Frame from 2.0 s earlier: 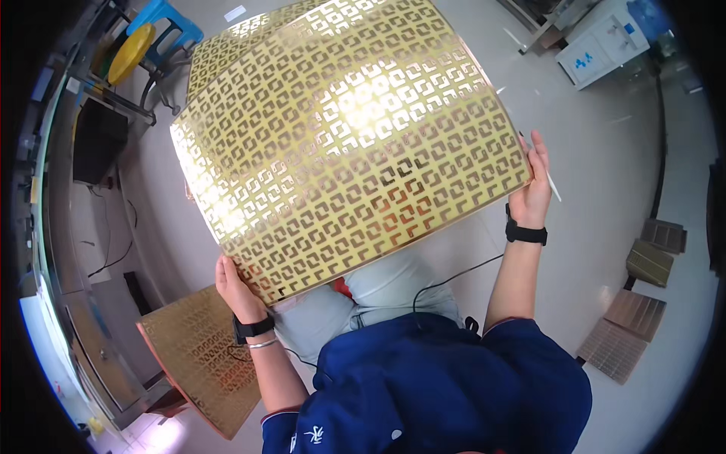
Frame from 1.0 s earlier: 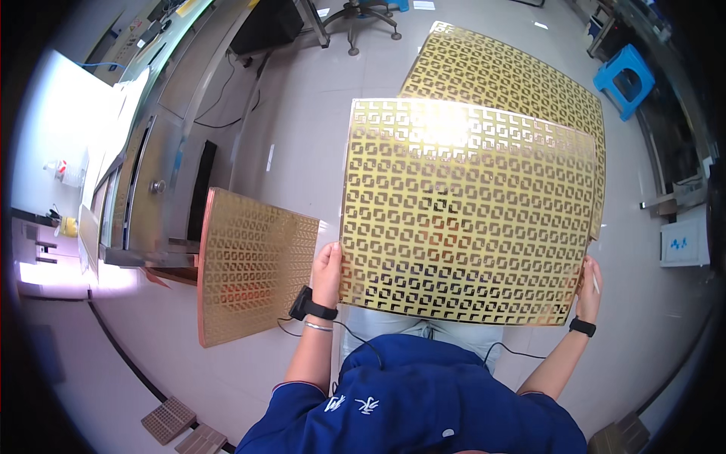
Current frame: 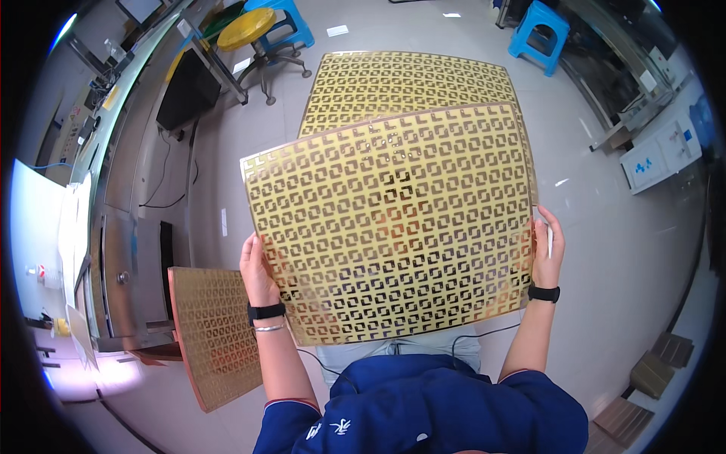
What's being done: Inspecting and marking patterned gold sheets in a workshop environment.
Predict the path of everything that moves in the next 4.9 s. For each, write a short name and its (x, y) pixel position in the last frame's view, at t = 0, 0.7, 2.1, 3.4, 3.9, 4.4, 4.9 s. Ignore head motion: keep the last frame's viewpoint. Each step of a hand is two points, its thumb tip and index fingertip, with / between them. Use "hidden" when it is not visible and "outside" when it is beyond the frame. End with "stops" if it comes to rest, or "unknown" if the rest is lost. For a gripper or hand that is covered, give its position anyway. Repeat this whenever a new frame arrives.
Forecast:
patterned gold sheet: (397, 221) (335, 333) (444, 239) (395, 263) (325, 303) (305, 333) (248, 321)
white marking pen: (549, 238) hidden hidden (603, 235) (405, 235) (321, 331) (347, 328)
left hand: (256, 238)/(262, 232) (184, 288)/(181, 272) (297, 296)/(311, 294) (287, 313)/(302, 303) (299, 342)/(303, 340) (312, 369)/(316, 355) (277, 381)/(282, 365)
right hand: (542, 221)/(540, 210) (642, 204)/(634, 176) (577, 215)/(549, 194) (599, 205)/(567, 180) (368, 252)/(345, 230) (308, 332)/(295, 316) (315, 333)/(297, 317)

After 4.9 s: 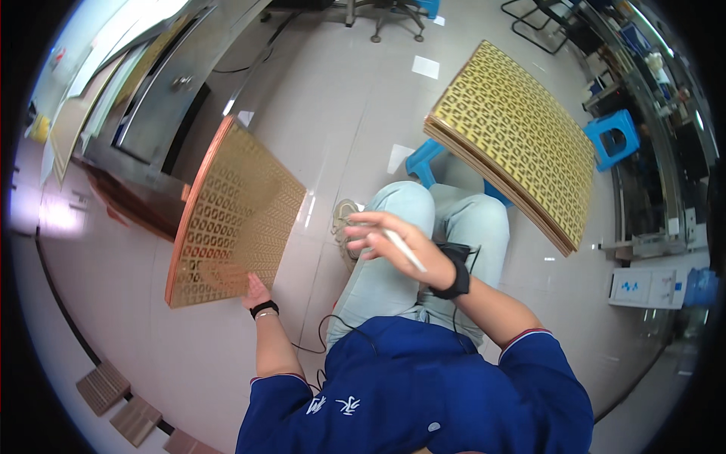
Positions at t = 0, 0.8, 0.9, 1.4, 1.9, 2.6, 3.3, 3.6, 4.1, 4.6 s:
patterned gold sheet: (240, 221) (262, 219) stops
patterned gold sheet: (520, 138) (520, 138) (527, 137) (531, 142) (495, 189) (500, 201) (504, 196) (487, 196) (487, 194) (492, 190)
white marking pen: (403, 250) (568, 248) (565, 246) (566, 251) (580, 287) (584, 296) (576, 295) (568, 291) (576, 265) (581, 257)
left hand: (238, 295)/(248, 281) (408, 116)/(404, 109) (423, 117)/(416, 110) (415, 106)/(414, 103) (359, 234)/(357, 232) (357, 173)/(368, 178) (346, 188)/(358, 193) (337, 204)/(347, 209) (339, 166)/(348, 171) (368, 135)/(376, 136)
right hand: (372, 240)/(353, 221) (571, 240)/(578, 231) (569, 238)/(576, 230) (571, 240)/(577, 232) (576, 270)/(568, 268) (579, 270)/(570, 266) (570, 273)/(562, 271) (558, 274)/(552, 280) (574, 247)/(567, 244) (579, 241)/(574, 234)

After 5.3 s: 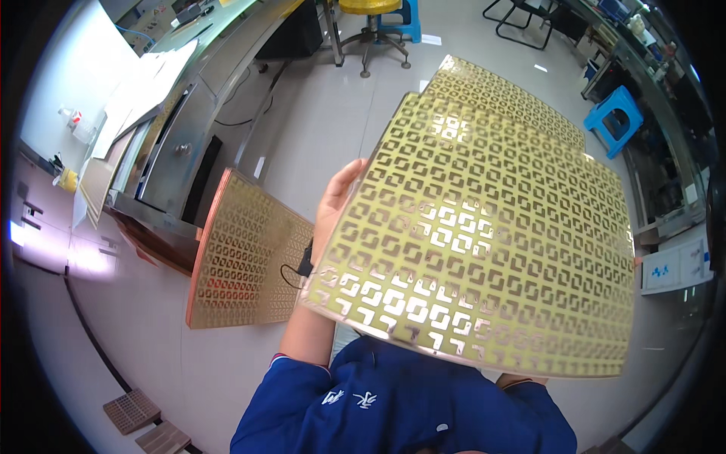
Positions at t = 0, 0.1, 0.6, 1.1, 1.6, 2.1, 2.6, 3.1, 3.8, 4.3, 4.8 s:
patterned gold sheet: (482, 233) (485, 226) (496, 225) (542, 236) (550, 222) (540, 235) (408, 272) (342, 293) (262, 258) (285, 259) (285, 259)
patterned gold sheet: (510, 96) (510, 96) (510, 96) (510, 96) (510, 96) (510, 96) (510, 96) (510, 96) (510, 96) (510, 96) (547, 144)
white marking pen: hidden hidden hidden hidden (621, 266) (639, 245) (535, 189) (390, 263) (552, 221) (602, 252) (594, 251)
left hand: (369, 187)/(362, 164) (369, 196)/(373, 176) (363, 218)/(378, 207) (344, 242)/(352, 229) (333, 249)/(339, 235) (338, 252)/(346, 239) (320, 292)/(307, 284) (312, 336)/(323, 320) (281, 298)/(289, 293) (406, 157)/(408, 147) (431, 128)/(430, 127)
right hand: (632, 239)/(623, 215) (624, 235)/(613, 212) (608, 237)/(596, 214) (605, 234)/(596, 211) (615, 223)/(608, 202) (625, 224)/(608, 202) (503, 193)/(484, 177) (368, 269)/(365, 259) (528, 192)/(510, 176) (605, 239)/(613, 229) (600, 241)/(608, 228)

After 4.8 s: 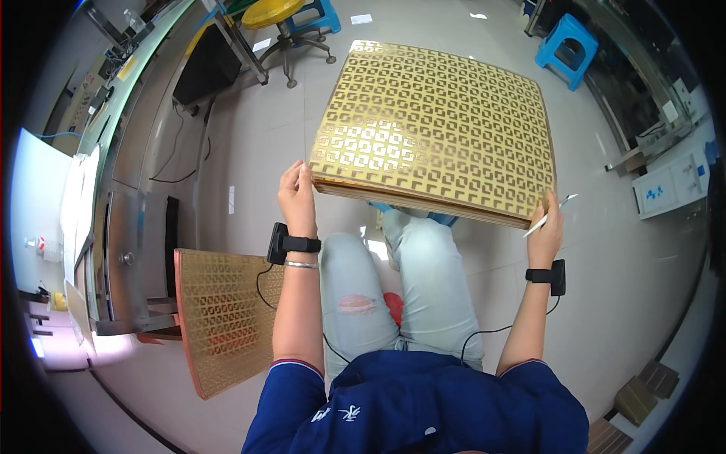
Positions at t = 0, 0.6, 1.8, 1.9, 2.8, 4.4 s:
patterned gold sheet: (437, 131) (410, 214) (445, 218) (441, 216) (420, 219) (436, 214)
white marking pen: (539, 224) (575, 247) (571, 266) (569, 265) (563, 239) hidden
left hand: (304, 169)/(307, 165) (298, 305)/(299, 309) (292, 257)/(305, 262) (291, 258)/(304, 264) (289, 207)/(296, 206) (309, 255)/(326, 255)
right hand: (543, 210)/(551, 193) (570, 232)/(568, 220) (560, 246)/(551, 249) (556, 247)/(548, 254) (554, 218)/(546, 213) (578, 190)/(561, 176)

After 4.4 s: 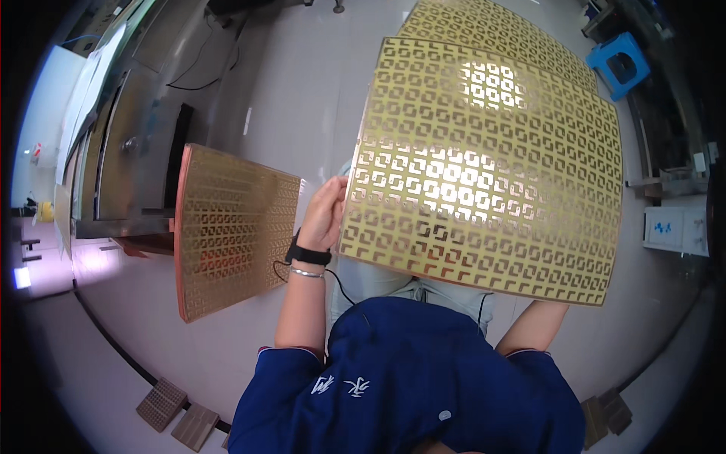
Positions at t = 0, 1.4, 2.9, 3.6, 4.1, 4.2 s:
patterned gold sheet: (488, 170) (554, 179) (467, 214) (324, 241) (323, 228) (259, 206)
white marking pen: hidden (616, 258) (644, 229) (381, 234) (361, 267) (389, 255)
left hand: (333, 179)/(351, 183) (334, 187)/(349, 191) (310, 221)/(327, 219) (309, 280)/(324, 270) (299, 287)/(306, 279) (286, 292)/(291, 279)
right hand: (611, 200)/(600, 179) (616, 215)/(605, 198) (630, 199)/(605, 169) (361, 236)/(351, 211) (337, 272)/(328, 222) (353, 258)/(342, 206)

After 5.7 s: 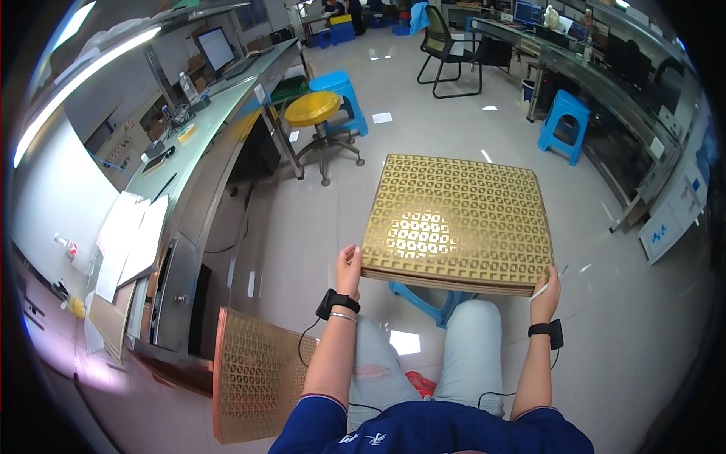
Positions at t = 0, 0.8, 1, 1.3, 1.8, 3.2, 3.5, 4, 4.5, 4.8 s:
patterned gold sheet: (459, 218) (463, 217) (463, 218) (463, 219) (463, 218) (456, 258) (465, 263) (473, 257) (459, 275) (457, 282)
white marking pen: (541, 291) (538, 292) (536, 291) (539, 293) (537, 294) (582, 292) (592, 296) (594, 304) (566, 333) (567, 321)
left hand: (358, 251)/(355, 245) (363, 252)/(366, 249) (362, 251)/(366, 249) (361, 250)/(367, 250) (362, 252)/(367, 252) (349, 289)/(361, 288) (346, 290)/(359, 294) (341, 289)/(353, 296) (342, 305)/(355, 308) (340, 316)/(354, 319)
right hand: (544, 280)/(552, 267) (542, 282)/(549, 269) (541, 282)/(548, 269) (541, 283)/(548, 270) (541, 285)/(546, 271) (577, 281)/(576, 272) (584, 281)/(581, 273) (588, 286)/(584, 277) (558, 322)/(553, 322) (559, 309)/(551, 311)

